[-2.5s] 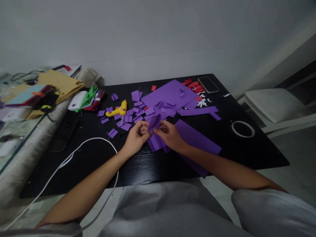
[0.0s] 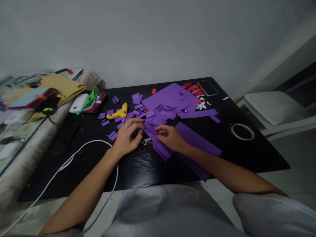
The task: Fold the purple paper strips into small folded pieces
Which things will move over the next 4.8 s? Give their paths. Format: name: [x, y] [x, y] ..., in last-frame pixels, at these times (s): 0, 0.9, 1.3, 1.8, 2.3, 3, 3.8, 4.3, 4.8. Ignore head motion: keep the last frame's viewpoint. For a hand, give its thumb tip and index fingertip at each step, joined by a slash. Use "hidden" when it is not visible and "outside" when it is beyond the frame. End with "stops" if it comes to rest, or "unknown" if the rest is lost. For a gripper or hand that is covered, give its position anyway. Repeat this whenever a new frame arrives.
creased purple paper strip: [157, 142] [157, 137] [159, 131] [158, 133] [158, 134] [156, 132] stops
left hand: [141, 131]/[145, 129] [146, 133]/[141, 117] [154, 136]/[151, 127] [152, 135]/[151, 128] [152, 134]/[150, 129] stops
right hand: [156, 136]/[153, 132] [154, 137]/[154, 133] [156, 131]/[157, 126] [155, 134]/[155, 127] [154, 134]/[155, 127] [156, 133]/[156, 133] [156, 134]/[155, 133] [155, 135]/[154, 136] [155, 136]/[153, 136]

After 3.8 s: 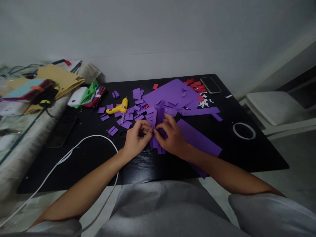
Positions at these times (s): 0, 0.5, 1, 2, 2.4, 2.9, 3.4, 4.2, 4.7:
creased purple paper strip: [157, 128] [155, 128] [155, 128] [154, 131] [155, 134] [155, 133] [154, 133] [155, 134] [158, 135]
right hand: [156, 130]/[156, 130] [155, 132]/[154, 133] [155, 132]/[153, 132] [153, 131]/[160, 119] [154, 129]/[155, 125] stops

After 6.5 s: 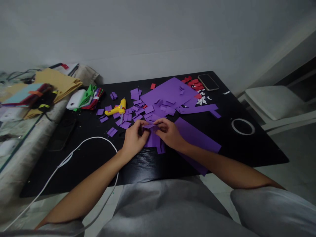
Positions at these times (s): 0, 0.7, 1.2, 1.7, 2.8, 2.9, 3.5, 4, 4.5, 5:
right hand: [154, 131]/[154, 125] [153, 128]/[153, 124] [159, 125]/[153, 123] [152, 129]/[153, 126] stops

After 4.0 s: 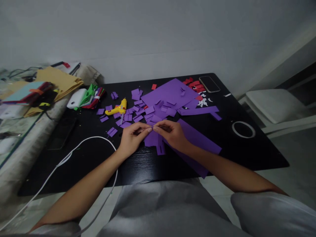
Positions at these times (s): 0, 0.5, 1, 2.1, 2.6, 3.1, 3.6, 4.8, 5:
left hand: [153, 129]/[151, 129] [152, 129]/[150, 129] [150, 128]/[150, 129] [150, 127]/[148, 127] [150, 127]/[149, 128] [152, 129]/[150, 131] [152, 130]/[150, 131] [148, 126]/[147, 129] [147, 125]/[147, 128]

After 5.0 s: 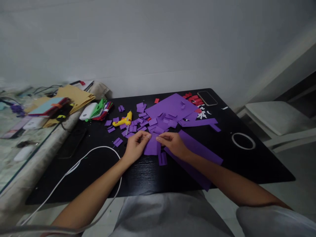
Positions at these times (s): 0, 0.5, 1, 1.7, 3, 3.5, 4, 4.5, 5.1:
creased purple paper strip: [152, 145] [156, 149] [151, 140] [156, 138] [158, 142] stops
left hand: [151, 136]/[150, 138] [154, 140]/[153, 141] [146, 132]/[144, 135] [149, 136]/[147, 132] [149, 141]/[150, 139] stops
right hand: [155, 138]/[156, 140] [155, 141]/[155, 141] [157, 138]/[159, 138] [159, 137]/[158, 129] [156, 142]/[158, 134] stops

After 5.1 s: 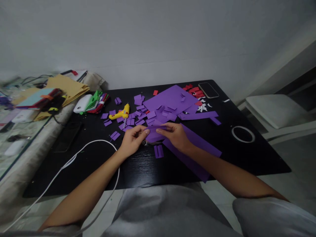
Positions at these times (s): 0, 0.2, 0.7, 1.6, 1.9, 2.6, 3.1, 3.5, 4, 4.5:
left hand: [151, 131]/[149, 134] [150, 130]/[147, 134] [151, 132]/[149, 135] [149, 129]/[144, 122] [148, 130]/[140, 123] [151, 132]/[146, 126] [150, 131]/[148, 127] [148, 132]/[150, 131] [151, 132]/[149, 128] [152, 133]/[147, 127]
right hand: [156, 131]/[157, 128] [157, 130]/[157, 129] [156, 130]/[159, 133] [159, 127]/[163, 128] [155, 138]/[158, 127] [157, 131]/[157, 123] [158, 130]/[161, 127] [159, 131]/[158, 130] [157, 131]/[161, 125] [156, 132]/[157, 127]

